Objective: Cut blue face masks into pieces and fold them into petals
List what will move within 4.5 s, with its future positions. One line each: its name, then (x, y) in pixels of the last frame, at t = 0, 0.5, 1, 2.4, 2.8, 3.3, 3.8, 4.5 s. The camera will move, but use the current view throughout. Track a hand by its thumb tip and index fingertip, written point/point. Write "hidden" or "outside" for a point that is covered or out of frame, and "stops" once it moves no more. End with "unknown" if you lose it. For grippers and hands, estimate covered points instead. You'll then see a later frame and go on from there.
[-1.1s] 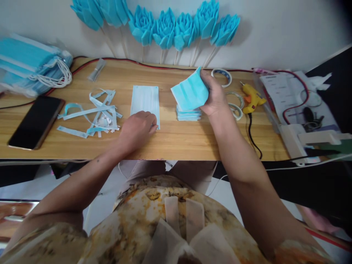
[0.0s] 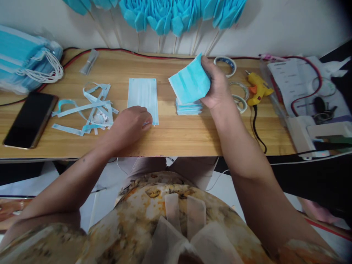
blue face mask piece: (190, 81) (190, 82) (190, 81) (184, 87) (188, 81) (186, 85) (176, 97) (166, 60)
left hand: (145, 121)/(147, 127) (146, 121)/(147, 125) (149, 122)/(153, 122) (198, 75)/(188, 76) (182, 85)/(169, 89) (176, 87)/(167, 94) (180, 87)/(177, 90) (161, 35)/(160, 54)
right hand: (202, 54)/(200, 64) (203, 54)/(199, 63) (204, 54)/(200, 63) (199, 54)/(198, 70) (209, 47)/(205, 66) (202, 51)/(202, 71) (177, 77)/(178, 82) (170, 87)/(180, 94)

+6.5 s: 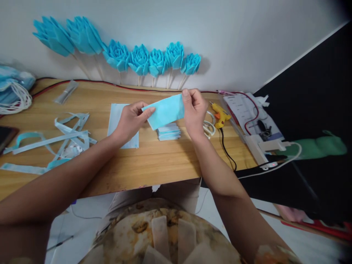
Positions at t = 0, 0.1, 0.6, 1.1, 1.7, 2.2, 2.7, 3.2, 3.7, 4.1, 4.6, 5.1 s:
blue face mask piece: (165, 111) (166, 111) (166, 110) (155, 98) (152, 114) (161, 111) (161, 120) (165, 115) (169, 117) (168, 115) (157, 124) (156, 128)
left hand: (155, 108)/(150, 116) (155, 107)/(148, 115) (153, 107)/(147, 113) (137, 89)/(141, 94) (150, 102)/(148, 91) (160, 114)/(158, 115) unknown
right hand: (186, 89)/(181, 102) (188, 88)/(182, 101) (185, 89)/(181, 101) (169, 100)/(168, 107) (170, 95)/(161, 93) (170, 96)/(166, 101) (167, 103)/(165, 102) (174, 94)/(175, 105) (177, 93)/(176, 103) (181, 93)/(179, 103) (162, 107)/(163, 113) (159, 107)/(161, 111)

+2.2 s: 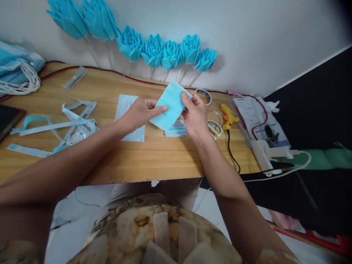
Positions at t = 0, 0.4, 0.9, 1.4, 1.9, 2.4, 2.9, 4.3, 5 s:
blue face mask piece: (171, 106) (171, 115) (174, 110) (178, 113) (178, 110) (166, 119) (164, 123) (179, 108) (180, 109)
right hand: (183, 91)/(177, 96) (180, 98)/(175, 96) (187, 89)/(186, 101) (190, 88)/(187, 99) (195, 88)/(190, 99) (175, 101)/(173, 108) (170, 101)/(171, 106) (202, 86)/(195, 97) (203, 85)/(197, 98)

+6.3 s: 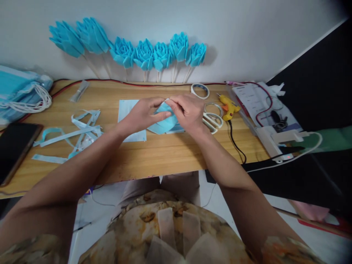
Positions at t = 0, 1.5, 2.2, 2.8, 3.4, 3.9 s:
blue face mask piece: (164, 120) (157, 120) (160, 123) (152, 97) (151, 107) (154, 110)
left hand: (172, 114)/(171, 109) (166, 102)/(160, 112) (172, 110)/(163, 118) (149, 86)/(152, 97) (155, 88)/(149, 105) (157, 93)/(152, 106)
right hand: (163, 100)/(165, 105) (162, 97)/(164, 102) (165, 97)/(167, 105) (154, 115)/(162, 120) (148, 112)/(163, 125) (165, 93)/(168, 109)

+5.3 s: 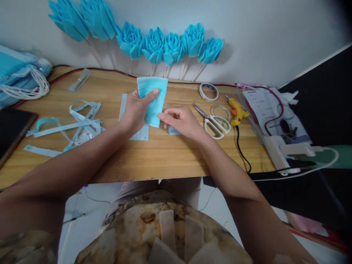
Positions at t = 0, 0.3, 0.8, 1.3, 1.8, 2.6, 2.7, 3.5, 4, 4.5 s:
blue face mask piece: (153, 100) (156, 103) (159, 106) (159, 107) (162, 111) (169, 125) (169, 125) (182, 121) (168, 128) (184, 114)
left hand: (165, 88)/(153, 96) (168, 91)/(155, 100) (169, 93)/(157, 102) (171, 95)/(162, 102) (174, 102)/(166, 104) (182, 124)/(170, 124) (182, 123)/(170, 124) (186, 137)/(174, 139) (179, 117)/(170, 119) (176, 131)/(165, 134)
right hand: (155, 115)/(166, 128) (149, 122)/(162, 131) (151, 116)/(167, 127) (160, 104)/(171, 118) (185, 86)/(179, 104) (171, 98)/(176, 109) (172, 98)/(175, 109) (187, 90)/(185, 99) (177, 99)/(177, 107) (198, 84)/(193, 93)

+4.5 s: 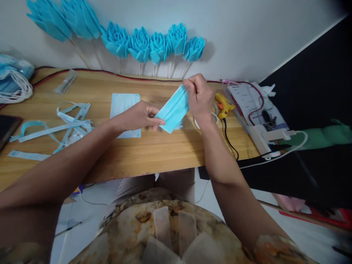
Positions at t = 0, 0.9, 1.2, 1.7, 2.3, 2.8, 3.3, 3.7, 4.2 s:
blue face mask piece: (173, 109) (173, 104) (171, 97) (172, 96) (173, 96) (166, 105) (158, 117) (151, 91) (147, 93)
left hand: (167, 125)/(157, 129) (169, 116)/(161, 120) (161, 100)/(153, 107) (160, 102)/(153, 107) (160, 97)/(153, 106) (146, 81)/(155, 86) (166, 103)/(163, 105) (150, 77)/(149, 85) (141, 80)/(141, 88)
right hand: (184, 80)/(181, 89) (194, 76)/(188, 86) (194, 77)/(187, 84) (196, 74)/(190, 84) (195, 74)/(191, 85) (185, 79)/(181, 88) (160, 97)/(160, 95) (153, 105)/(158, 109) (137, 118)/(148, 123)

